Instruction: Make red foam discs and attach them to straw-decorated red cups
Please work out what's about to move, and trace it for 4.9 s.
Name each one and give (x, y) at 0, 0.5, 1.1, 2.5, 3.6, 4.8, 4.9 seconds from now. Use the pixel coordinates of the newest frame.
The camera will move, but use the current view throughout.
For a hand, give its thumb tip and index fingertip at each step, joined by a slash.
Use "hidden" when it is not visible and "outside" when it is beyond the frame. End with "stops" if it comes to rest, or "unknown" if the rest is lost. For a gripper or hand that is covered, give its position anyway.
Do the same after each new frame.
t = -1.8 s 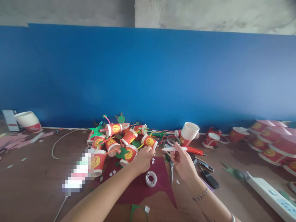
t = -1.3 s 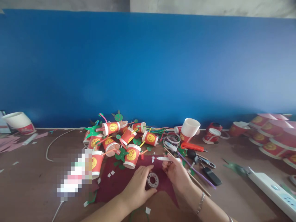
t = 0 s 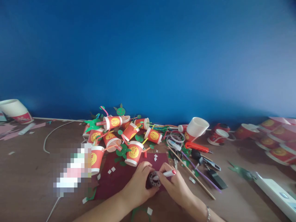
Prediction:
white marker with red end: (166, 175) (157, 166) (162, 187) (169, 168) (161, 180) (150, 172) (146, 171)
small white tape roll: (154, 179) (155, 179) (152, 179) (146, 184) stops
left hand: (157, 189)/(157, 174) (155, 189)/(157, 172) (154, 188)/(157, 176) (143, 194)/(146, 179) (146, 194)/(148, 179) (145, 194)/(148, 177) (145, 194)/(148, 176)
right hand: (159, 172)/(162, 180) (156, 170)/(164, 176) (156, 182)/(157, 187) (165, 164)/(160, 168) (155, 177)/(157, 185) (149, 174)/(152, 182) (147, 175)/(151, 181)

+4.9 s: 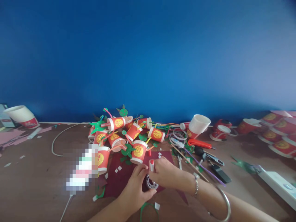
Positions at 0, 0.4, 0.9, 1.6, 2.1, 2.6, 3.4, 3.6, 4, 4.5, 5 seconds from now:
white marker with red end: (152, 168) (155, 190) (162, 175) (170, 158) (171, 158) (173, 159) (175, 159) (174, 159) (173, 160) (160, 188) (160, 182)
small white tape roll: (152, 182) (149, 181) (152, 181) (150, 172) (154, 170) (153, 169) (148, 161) stops
dark red foam sheet: (142, 175) (142, 175) (142, 175) (142, 175) (142, 175) (142, 175) (142, 175) (146, 174) stops
left hand: (152, 190)/(154, 173) (147, 189)/(153, 176) (152, 192)/(153, 177) (148, 177)/(149, 168) (151, 177)/(154, 164) (150, 179)/(151, 162) (141, 173)/(148, 155) (142, 172)/(147, 153) (144, 160)/(147, 154) (142, 155)/(145, 152) (142, 153)/(145, 151)
right hand: (153, 172)/(157, 178) (153, 188)/(153, 189) (156, 175)/(156, 181) (170, 154)/(168, 156) (171, 155)/(168, 155) (173, 152)/(173, 157) (174, 151)/(172, 159) (173, 152)/(170, 158) (170, 155)/(166, 160) (153, 172)/(151, 188) (151, 178)/(157, 184)

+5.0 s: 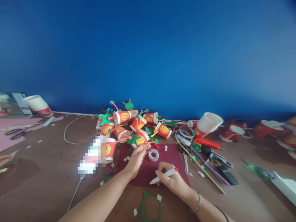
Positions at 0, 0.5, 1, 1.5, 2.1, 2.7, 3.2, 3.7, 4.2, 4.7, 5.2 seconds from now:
right hand: (154, 171)/(160, 178) (153, 173)/(158, 180) (152, 173)/(157, 179) (152, 168)/(157, 174) (154, 170)/(159, 176) (157, 173)/(161, 179) (159, 169)/(164, 176) (158, 172)/(164, 177) (157, 171)/(162, 176) (156, 165)/(162, 172) (158, 165)/(162, 172)

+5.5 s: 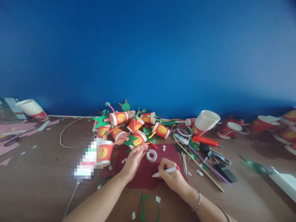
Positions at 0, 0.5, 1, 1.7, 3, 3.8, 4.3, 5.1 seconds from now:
left hand: (144, 149)/(146, 145) (144, 150)/(146, 145) (146, 153)/(147, 145) (146, 153)/(147, 145) (144, 165)/(150, 147) stops
right hand: (159, 167)/(163, 172) (160, 173)/(165, 175) (153, 172)/(159, 177) (156, 167)/(162, 174) (155, 167)/(161, 172) (159, 169)/(164, 174) (159, 173)/(165, 176) (157, 173)/(164, 177)

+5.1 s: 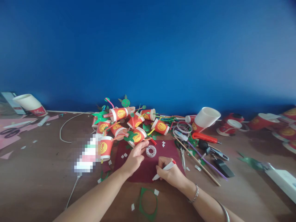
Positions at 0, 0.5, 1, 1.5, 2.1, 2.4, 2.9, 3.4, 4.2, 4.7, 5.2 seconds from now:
right hand: (156, 168)/(162, 172) (155, 164)/(161, 169) (156, 165)/(162, 170) (154, 168)/(160, 172) (150, 170)/(157, 174) (149, 169)/(157, 173) (150, 167)/(156, 172) (150, 167)/(157, 172) (149, 166)/(156, 171) (151, 168)/(158, 173) (150, 168)/(157, 174)

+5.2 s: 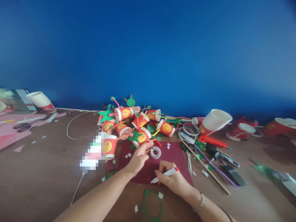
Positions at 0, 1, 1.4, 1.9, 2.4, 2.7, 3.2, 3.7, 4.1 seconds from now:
white marker with red end: (165, 175) (169, 171) (169, 173) (168, 170) (169, 173) (168, 172) (168, 170) (173, 165) (174, 165)
right hand: (155, 170)/(162, 176) (160, 165)/(167, 173) (160, 167)/(166, 173) (160, 165)/(166, 172) (159, 168)/(166, 173) (159, 166)/(166, 173) (160, 165)/(166, 172) (164, 157)/(170, 166) (164, 159)/(170, 166)

